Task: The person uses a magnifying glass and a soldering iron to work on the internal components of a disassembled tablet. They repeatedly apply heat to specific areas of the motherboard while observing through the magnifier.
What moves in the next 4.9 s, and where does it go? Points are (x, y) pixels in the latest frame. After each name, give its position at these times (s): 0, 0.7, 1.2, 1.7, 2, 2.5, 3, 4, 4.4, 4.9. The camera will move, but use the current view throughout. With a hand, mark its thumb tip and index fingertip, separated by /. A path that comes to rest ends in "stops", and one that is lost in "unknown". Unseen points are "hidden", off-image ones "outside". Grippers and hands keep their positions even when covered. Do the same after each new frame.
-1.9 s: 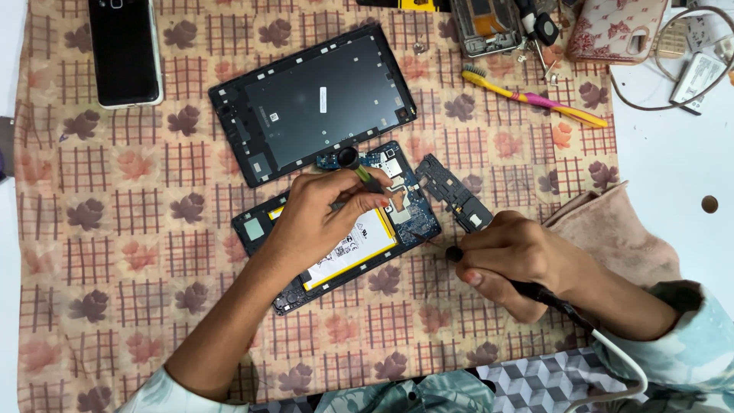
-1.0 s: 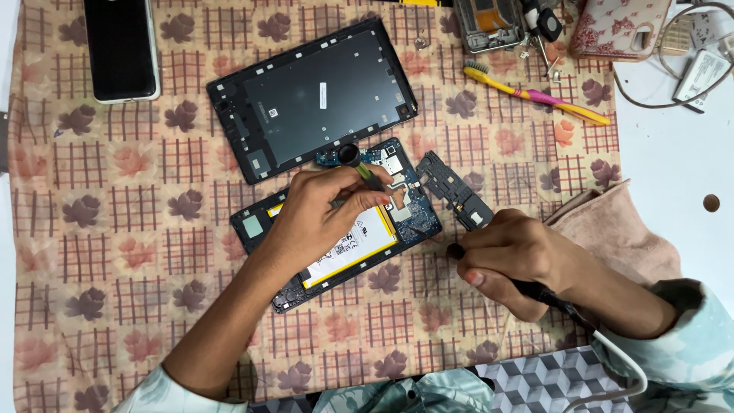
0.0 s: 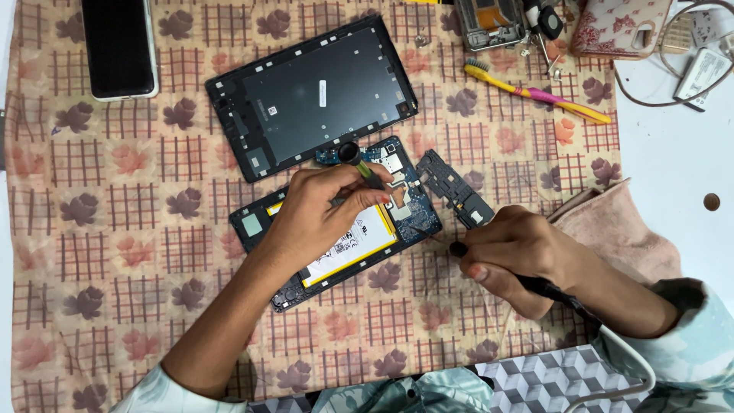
green and black precision screwdriver: (365, 170) (364, 170) (391, 272) (518, 381) (472, 329) (407, 256) (352, 194) (321, 178) (317, 173) (324, 182)
left hand: (383, 194)/(386, 180) (384, 193)/(387, 180) (388, 230)/(396, 233) (377, 229)/(389, 236) (375, 228)/(388, 236) (455, 295)/(458, 313) (364, 199)/(370, 190) (353, 191)/(359, 181) (349, 187)/(358, 180) (356, 193)/(364, 192)
right hand: (480, 264)/(498, 278) (478, 263)/(487, 275) (482, 268)/(496, 276) (484, 265)/(489, 275) (480, 270)/(490, 273) (481, 264)/(482, 276) (481, 269)/(492, 278) (479, 270)/(488, 281) stops

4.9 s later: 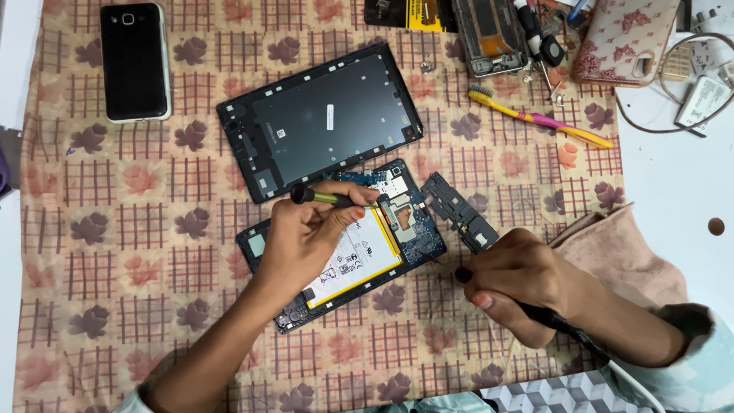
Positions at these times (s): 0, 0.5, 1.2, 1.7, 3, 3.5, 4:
green and black precision screwdriver: (327, 198) (331, 241) (346, 274) (309, 255) (354, 177) (328, 165) (339, 174)
narrow blue circuit board: (357, 178) (357, 178) (357, 178) (363, 180) (447, 189) stops
left hand: (359, 210)/(366, 208) (357, 231)/(368, 227) (363, 238)/(381, 238) (336, 199)/(342, 169) (411, 192)/(403, 165) (367, 199)/(360, 174) (370, 205)/(367, 181)
right hand: (480, 292)/(491, 303) (482, 293)/(489, 304) (482, 296)/(490, 306) (485, 292)/(493, 305) (475, 298)/(507, 310) (486, 297)/(488, 306) (479, 290)/(483, 299)

